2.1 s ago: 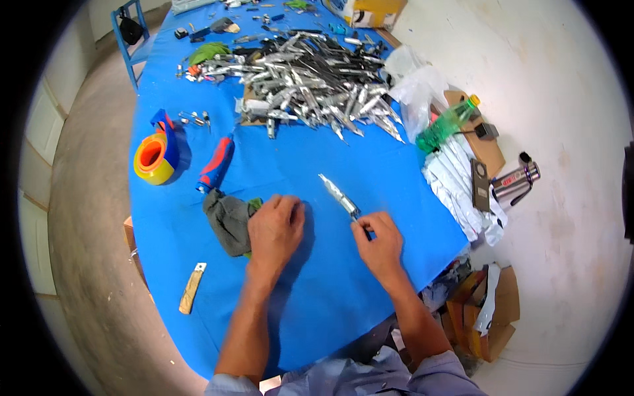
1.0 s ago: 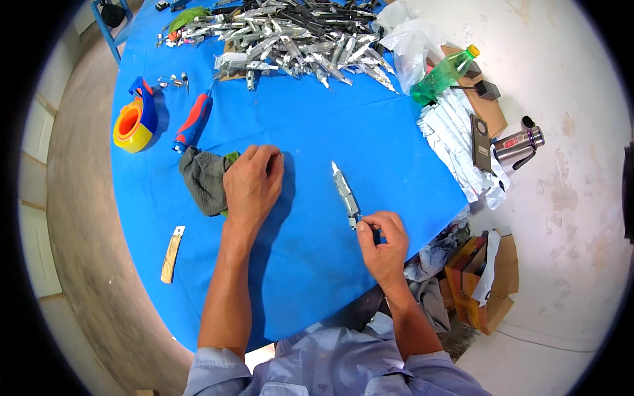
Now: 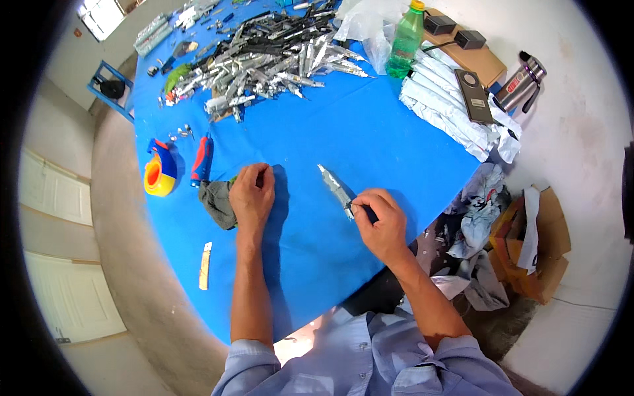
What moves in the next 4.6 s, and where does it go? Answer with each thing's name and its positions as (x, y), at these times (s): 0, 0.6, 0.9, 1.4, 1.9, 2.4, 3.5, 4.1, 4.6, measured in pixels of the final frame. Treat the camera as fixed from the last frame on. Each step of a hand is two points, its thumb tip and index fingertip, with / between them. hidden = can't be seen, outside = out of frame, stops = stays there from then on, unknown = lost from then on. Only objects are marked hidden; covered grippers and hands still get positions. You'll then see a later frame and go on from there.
silver metal tool with black end: (338, 193) (352, 242) (352, 287) (374, 291) (375, 296) (373, 299) (366, 305) (373, 294) (370, 302)
left hand: (271, 170)/(268, 168) (349, 263)/(336, 245) (338, 279)/(334, 272) (353, 287)/(352, 281) (368, 299)/(366, 295) (365, 294)/(364, 295) (358, 303)/(355, 301) (368, 302)/(365, 296) (369, 307)/(366, 299)
right hand: (359, 206)/(358, 202) (361, 245)/(360, 239) (364, 290)/(363, 273) (378, 305)/(377, 288) (377, 304)/(379, 290) (372, 308)/(376, 293) (373, 312)/(375, 297) (376, 307)/(367, 295) (373, 311)/(366, 298)

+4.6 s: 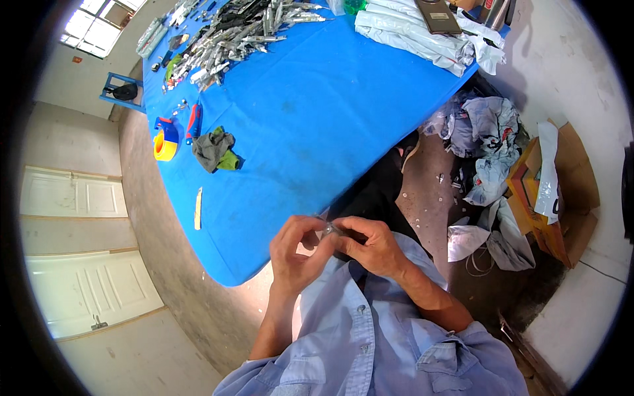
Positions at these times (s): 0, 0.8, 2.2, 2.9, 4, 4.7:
silver metal tool with black end: (330, 230) (327, 214) (307, 214) (321, 198) (331, 195) (325, 197)
dark grey rag: (212, 148) (212, 148) (212, 148) (212, 148) (205, 146) (183, 169)
left hand: (329, 235)/(322, 225) (327, 232)/(328, 225) (314, 219)/(311, 214) (201, 215)/(193, 214) (203, 151)/(201, 146) (161, 166)/(157, 163)
right hand: (332, 240)/(328, 226) (343, 220)/(335, 215) (330, 233)/(324, 223) (335, 220)/(331, 209) (340, 215)/(342, 204) (333, 218)/(335, 203)

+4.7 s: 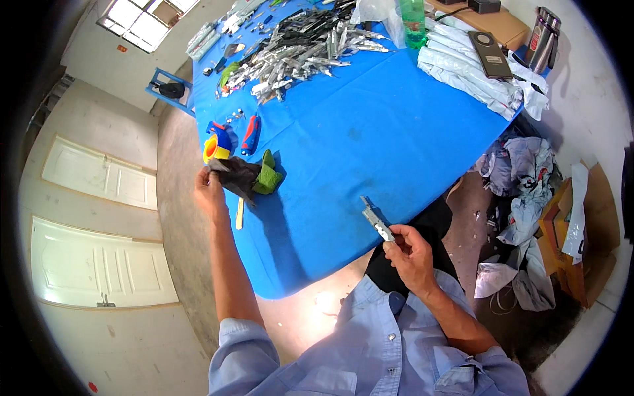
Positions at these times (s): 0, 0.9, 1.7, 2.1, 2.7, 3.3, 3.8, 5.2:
silver metal tool with black end: (379, 225) (369, 218) (372, 229) (363, 219) (370, 230) (368, 232) (361, 225) (366, 237)
dark grey rag: (236, 176) (251, 177) stops
green rag: (266, 175) (392, 227) (372, 212) (394, 221) (382, 216) (378, 218) (396, 230) (383, 225)
left hand: (212, 169)/(208, 166) (379, 245)/(378, 235) (354, 219)/(349, 214) (377, 234)/(376, 226) (359, 230)/(360, 223) (354, 216)/(351, 212) (375, 243)/(375, 237) (364, 238)/(362, 232)
right hand: (385, 245)/(388, 232) (384, 245)/(388, 232) (386, 244)/(389, 235) (385, 240)/(380, 250) (380, 248)/(381, 243) (381, 249)/(381, 245) (379, 252)/(384, 242) (379, 249)/(380, 252)

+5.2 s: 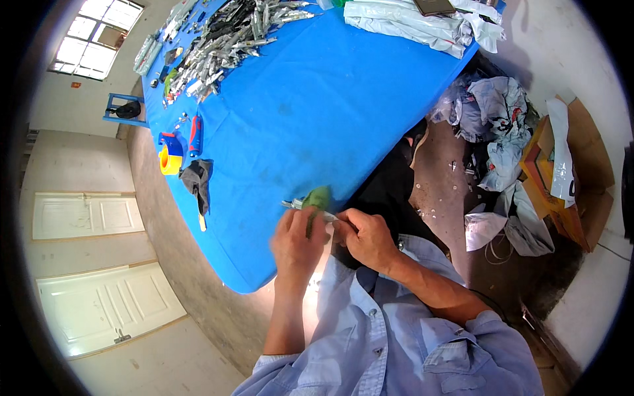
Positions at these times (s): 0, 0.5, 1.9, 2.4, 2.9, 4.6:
silver metal tool with black end: (319, 213) (316, 210) (303, 211) (314, 214) (303, 212) (320, 213)
green rag: (317, 200) (300, 194) (320, 202) (296, 199) (323, 207) (299, 202)
left hand: (316, 215)/(312, 210) (296, 199)/(290, 198) (323, 220)/(319, 215) (290, 207)/(285, 206) (324, 223)/(319, 217) (289, 206)/(285, 203)
right hand: (335, 223)/(339, 226) (335, 222)/(335, 225) (333, 223)/(329, 220) (333, 224)/(327, 217) (335, 226)/(331, 216) (340, 223)/(342, 231)

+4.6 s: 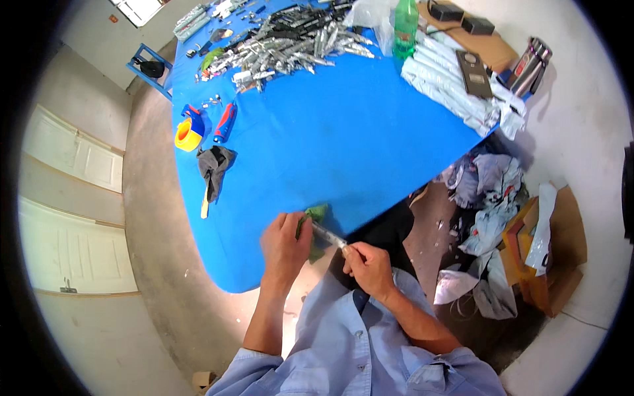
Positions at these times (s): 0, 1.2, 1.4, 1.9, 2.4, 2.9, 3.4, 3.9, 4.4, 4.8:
silver metal tool with black end: (329, 236) (321, 158) (316, 155) (329, 159) (321, 156) (325, 158) (326, 158) (321, 157) stops
green rag: (316, 220) (312, 146) (295, 145) (329, 150) (300, 146) (316, 150) (304, 144) (305, 151) (297, 145) (301, 141)
left hand: (305, 221)/(302, 217) (303, 145)/(299, 141) (289, 138)/(285, 135) (324, 155)/(319, 150) (297, 141)/(292, 139) (310, 149)/(305, 146) (303, 144)/(299, 141) (297, 145)/(293, 142) (296, 143)/(292, 140) (304, 149)/(301, 145)
right hand: (347, 249)/(344, 257) (333, 167)/(336, 165) (334, 166)/(337, 163) (336, 165)/(337, 165) (336, 164)/(339, 163) (334, 165)/(336, 164) (336, 165)/(337, 159) stops

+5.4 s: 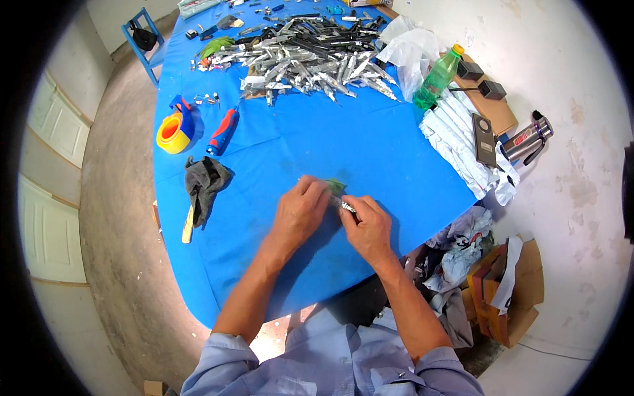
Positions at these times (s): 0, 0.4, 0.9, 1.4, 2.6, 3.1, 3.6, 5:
silver metal tool with black end: (339, 202) (333, 201) (337, 204) (331, 201) (329, 200) (340, 208) (333, 203) (318, 257)
green rag: (334, 187) (323, 181) (333, 185) (316, 188) (306, 189) (344, 195) (329, 179) (296, 285)
left hand: (325, 190)/(324, 186) (314, 185)/(310, 181) (325, 190)/(322, 185) (308, 181)/(305, 179) (301, 177)/(297, 174) (333, 200)/(330, 194) (322, 189)/(320, 184) (301, 278)/(295, 266)
right hand: (342, 210)/(345, 199) (339, 212)/(342, 201) (342, 213)/(344, 202) (340, 213)/(343, 205) (339, 213)/(343, 206) (342, 214)/(344, 204) (341, 209)/(342, 205) (331, 258)/(320, 242)

